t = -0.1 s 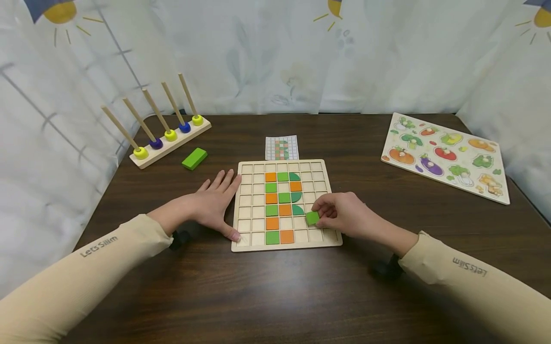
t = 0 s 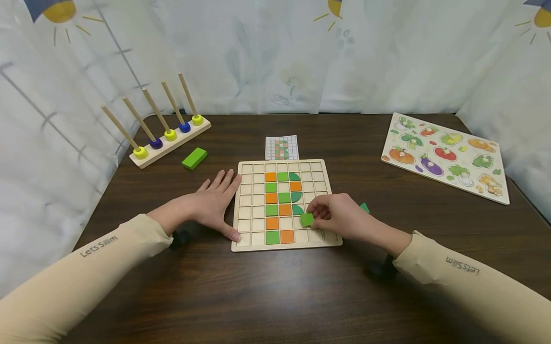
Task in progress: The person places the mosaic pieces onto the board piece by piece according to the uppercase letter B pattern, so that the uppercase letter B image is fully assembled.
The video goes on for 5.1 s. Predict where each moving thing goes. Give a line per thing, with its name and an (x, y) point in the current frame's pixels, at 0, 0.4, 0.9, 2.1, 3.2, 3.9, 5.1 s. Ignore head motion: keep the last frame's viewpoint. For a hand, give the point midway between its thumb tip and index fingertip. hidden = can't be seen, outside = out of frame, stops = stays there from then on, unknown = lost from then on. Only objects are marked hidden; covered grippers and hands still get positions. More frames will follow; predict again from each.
dark green quarter-circle tile: (365, 207) (365, 207) (365, 207) hidden (358, 208) (320, 215) hidden
right hand: (303, 223) (296, 227) (294, 228) (334, 202) (348, 210) (311, 213) unknown

